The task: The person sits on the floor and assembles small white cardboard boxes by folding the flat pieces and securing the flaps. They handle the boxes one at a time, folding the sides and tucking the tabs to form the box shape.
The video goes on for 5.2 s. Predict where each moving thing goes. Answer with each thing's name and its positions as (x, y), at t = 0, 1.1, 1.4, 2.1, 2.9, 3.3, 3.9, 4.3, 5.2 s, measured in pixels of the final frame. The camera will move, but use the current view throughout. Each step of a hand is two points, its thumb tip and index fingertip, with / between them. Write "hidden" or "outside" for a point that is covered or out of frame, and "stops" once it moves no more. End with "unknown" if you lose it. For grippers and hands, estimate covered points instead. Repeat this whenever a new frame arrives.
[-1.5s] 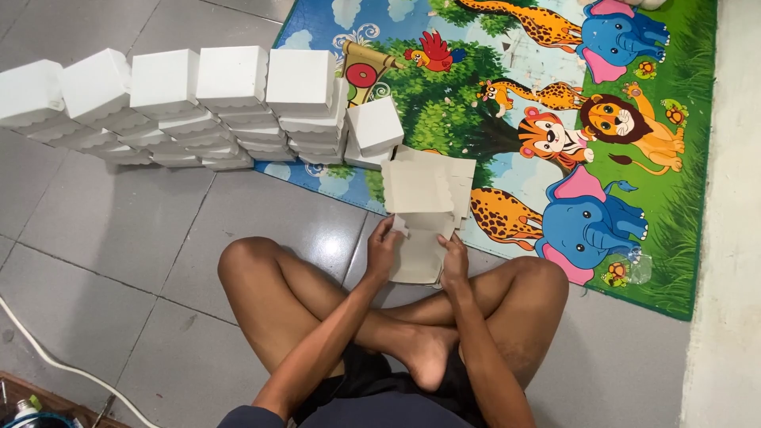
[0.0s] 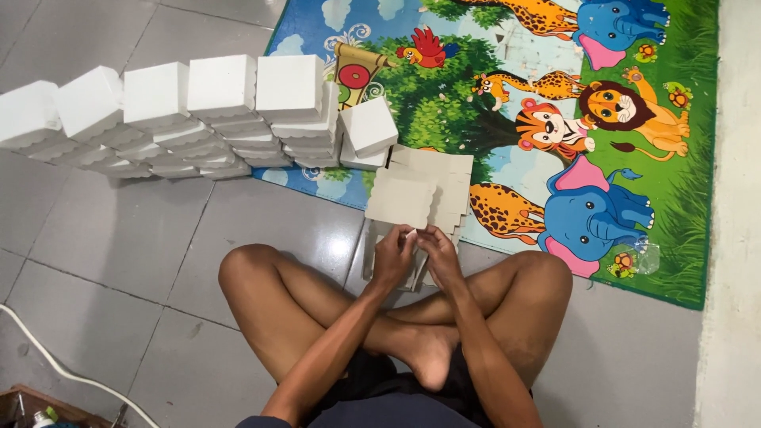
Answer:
left hand: (416, 235)/(412, 230) (414, 239)/(413, 237) (415, 240)/(412, 234) (415, 239)/(416, 236) (417, 244)/(417, 241) (423, 246)/(419, 250) (411, 238)/(411, 242) (406, 238)/(408, 241) (417, 248)/(415, 237)
right hand: (416, 242)/(417, 227) (427, 236)/(430, 230) (430, 234)/(433, 228) (423, 236)/(436, 226) (425, 238)/(437, 230) (423, 239)/(431, 232) (419, 239)/(427, 235) (416, 240)/(419, 243) (428, 234)/(416, 235)

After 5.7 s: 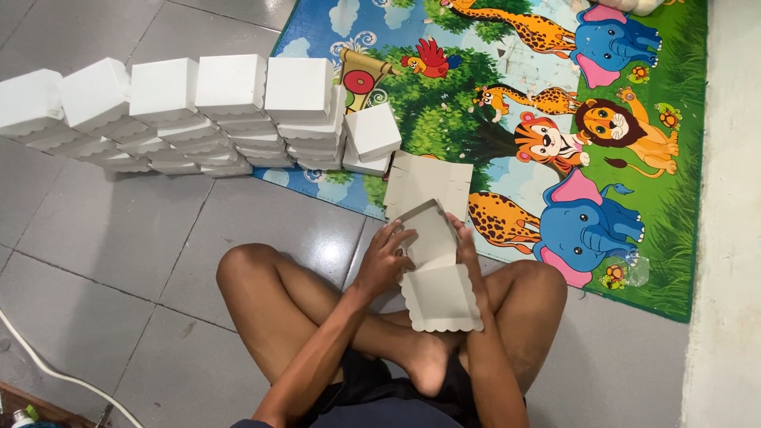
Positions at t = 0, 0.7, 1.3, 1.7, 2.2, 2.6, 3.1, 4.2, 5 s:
white cardboard box with scalloped lid: (435, 266) (431, 262) (408, 243) (398, 240) (395, 233) (392, 236) (393, 239) (391, 240) (395, 245)
left hand: (402, 254)/(412, 268) (426, 263)/(438, 254) (428, 259)/(427, 252) (428, 260)/(419, 255) (411, 241)/(407, 241) (409, 237)/(406, 242) (409, 236)/(409, 242) (408, 240)/(412, 235) (419, 262)/(425, 248)
right hand: (467, 221)/(445, 212) (457, 232)/(458, 220) (438, 242)/(443, 238) (433, 235)/(437, 241) (426, 236)/(431, 239) (413, 244)/(420, 243) (418, 241)/(423, 242) (418, 241)/(420, 240) (423, 238)/(423, 255)

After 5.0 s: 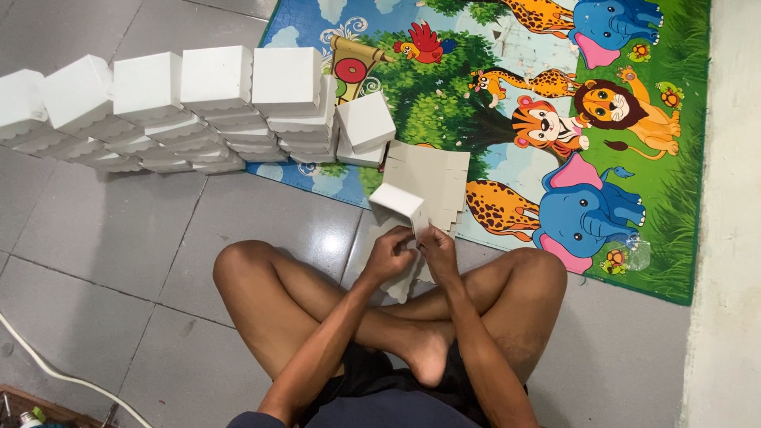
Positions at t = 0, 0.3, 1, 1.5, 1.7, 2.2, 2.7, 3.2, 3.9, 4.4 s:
white cardboard box with scalloped lid: (392, 234) (403, 221) (401, 242) (408, 252) (409, 254) (409, 261) (409, 263) (404, 258) (396, 262) (392, 252)
left hand: (418, 251)/(423, 236) (408, 247)/(415, 250) (374, 210)/(351, 194) (382, 221)/(385, 194) (386, 216)/(387, 199) (384, 220)/(389, 206) (389, 218)/(389, 214) (384, 217)/(384, 205) (398, 223)/(391, 220) (431, 253)/(418, 238)
right hand: (421, 226)/(421, 244) (468, 218)/(429, 221) (423, 235)/(436, 207) (436, 224)/(444, 207) (438, 223)/(446, 209) (446, 225)/(446, 219) (449, 225)/(448, 218) (447, 224)/(447, 221) (432, 230)/(424, 228) (423, 245)/(417, 239)

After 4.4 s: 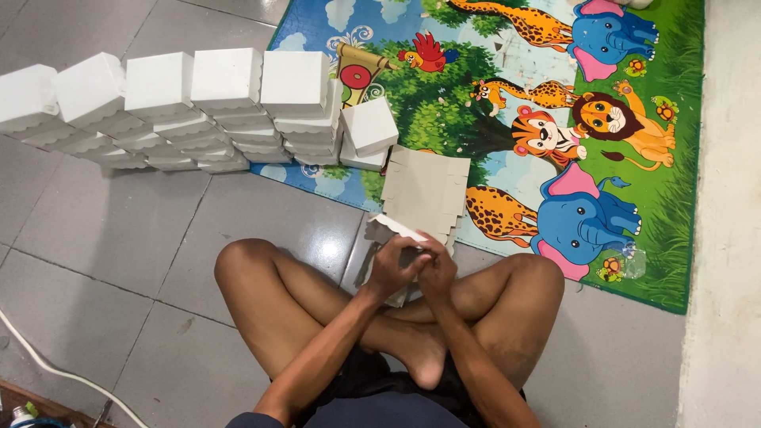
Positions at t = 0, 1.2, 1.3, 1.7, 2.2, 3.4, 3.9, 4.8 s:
white cardboard box with scalloped lid: (394, 256) (377, 245) stops
left hand: (432, 258)/(420, 243) (417, 244)/(421, 242) (418, 245)/(422, 241) (414, 241)/(413, 240) (417, 246)/(413, 238) (417, 242)/(417, 237) (408, 241)/(411, 247) (412, 249)/(414, 245)

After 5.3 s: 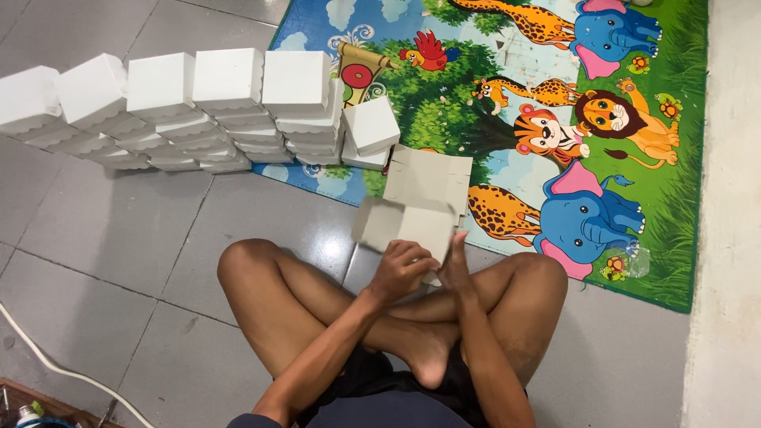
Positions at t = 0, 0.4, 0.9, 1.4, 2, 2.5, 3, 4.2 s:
white cardboard box with scalloped lid: (405, 231) (420, 208) (392, 205) (387, 211) (385, 211) (383, 208) (379, 212) (380, 217)
left hand: (436, 265)/(435, 265) (411, 249)/(416, 248) (422, 252)/(420, 239) (412, 251)/(409, 250) (400, 249)/(400, 243) (414, 245)/(411, 242) (420, 249)/(417, 240) (408, 247)/(414, 240)
right hand: (467, 224)/(425, 213) (455, 223)/(448, 217) (438, 238)/(425, 216) (418, 241)/(420, 245) (416, 243)/(412, 249) (416, 239)/(417, 243) (418, 241)/(418, 243) (418, 244)/(419, 252)

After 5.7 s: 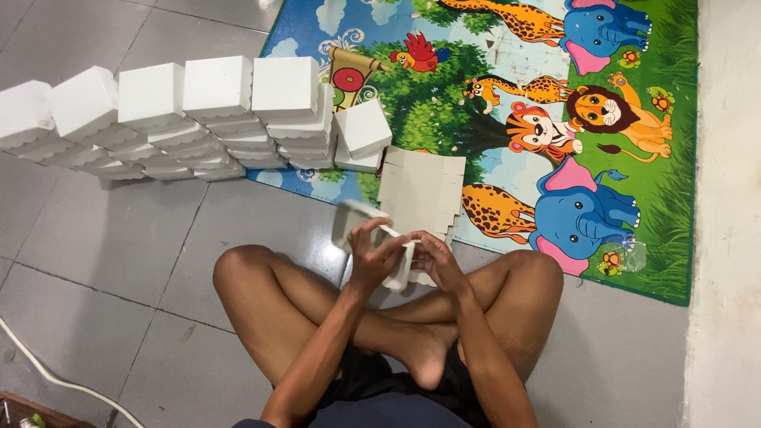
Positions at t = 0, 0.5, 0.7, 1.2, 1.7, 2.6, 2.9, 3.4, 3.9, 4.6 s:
white cardboard box with scalloped lid: (375, 243) (377, 255) (390, 247) (405, 244) (399, 243) (402, 233) (398, 232) (398, 229) (394, 228) (390, 224)
left hand: (404, 240)/(407, 241) (346, 218)/(345, 208) (362, 219)/(355, 204) (380, 227)/(384, 215) (380, 224)/(372, 211) (382, 226)/(371, 216) (376, 224)/(374, 236) (389, 230)/(383, 242) (382, 225)/(379, 247) (375, 223)/(376, 245)
right hand: (422, 237)/(407, 238) (389, 273)/(382, 249) (404, 242)/(395, 234) (420, 237)/(422, 225) (414, 242)/(412, 232) (419, 235)/(428, 222) (416, 235)/(425, 223) (418, 234)/(422, 223) (416, 233)/(417, 228) (414, 235)/(413, 230)

